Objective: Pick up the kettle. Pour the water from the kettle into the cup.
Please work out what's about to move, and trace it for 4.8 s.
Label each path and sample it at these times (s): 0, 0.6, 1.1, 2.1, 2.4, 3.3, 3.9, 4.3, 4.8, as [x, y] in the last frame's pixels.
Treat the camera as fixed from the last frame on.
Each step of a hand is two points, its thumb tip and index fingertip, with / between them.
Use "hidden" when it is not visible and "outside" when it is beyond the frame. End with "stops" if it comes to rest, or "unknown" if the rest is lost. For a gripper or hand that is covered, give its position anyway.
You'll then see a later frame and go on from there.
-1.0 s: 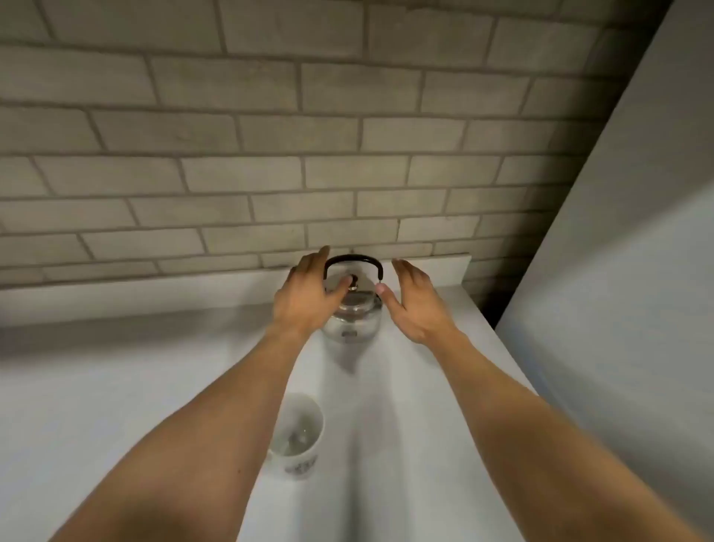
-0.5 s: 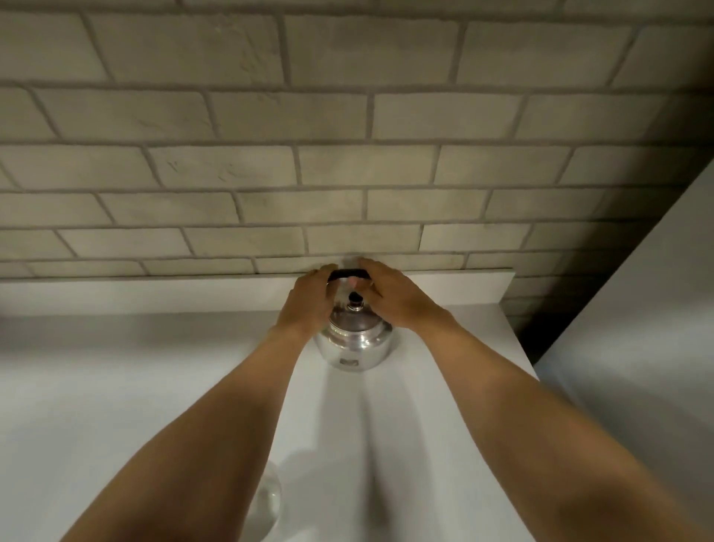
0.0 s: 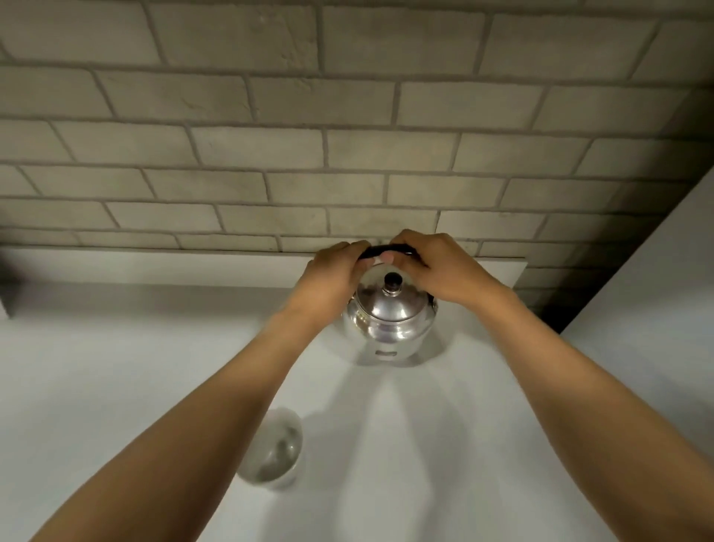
silver metal kettle with black handle: [390, 313] [407, 466] [413, 515] [402, 469] [399, 462] [402, 448] [405, 448] [405, 439] [407, 434]
left hand: [369, 256]/[365, 262] [399, 498]/[388, 438] outside/[392, 473] [379, 483]/[356, 419] [376, 471]/[348, 411] [376, 464]/[348, 405] [374, 463]/[347, 406] [371, 456]/[341, 402] [369, 454]/[339, 400]
right hand: [383, 252]/[388, 256] [397, 382]/[404, 377] [399, 431]/[400, 420] [283, 412]/[312, 380] [262, 422]/[298, 382] [253, 424]/[281, 398] [249, 420]/[274, 395] [243, 419]/[269, 392] [241, 415]/[269, 391]

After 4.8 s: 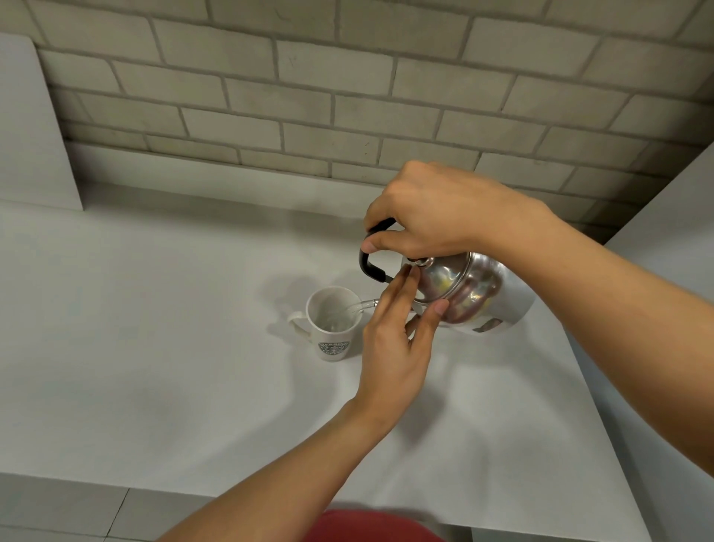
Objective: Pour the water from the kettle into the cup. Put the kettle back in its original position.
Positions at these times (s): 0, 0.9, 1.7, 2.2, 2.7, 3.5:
silver metal kettle with black handle: [466, 280] [469, 279] [460, 298] [452, 315] [464, 270] [415, 227]
left hand: [430, 300]/[408, 264] [432, 296]/[408, 261] [436, 309]/[417, 270] [411, 283]/[396, 256] [448, 216]/[457, 208] [398, 188]/[407, 182]
right hand: [354, 243]/[365, 240] [349, 246]/[370, 241] [374, 240]/[376, 232] [444, 249]/[444, 235] [479, 216]/[470, 202] [447, 203]/[437, 183]

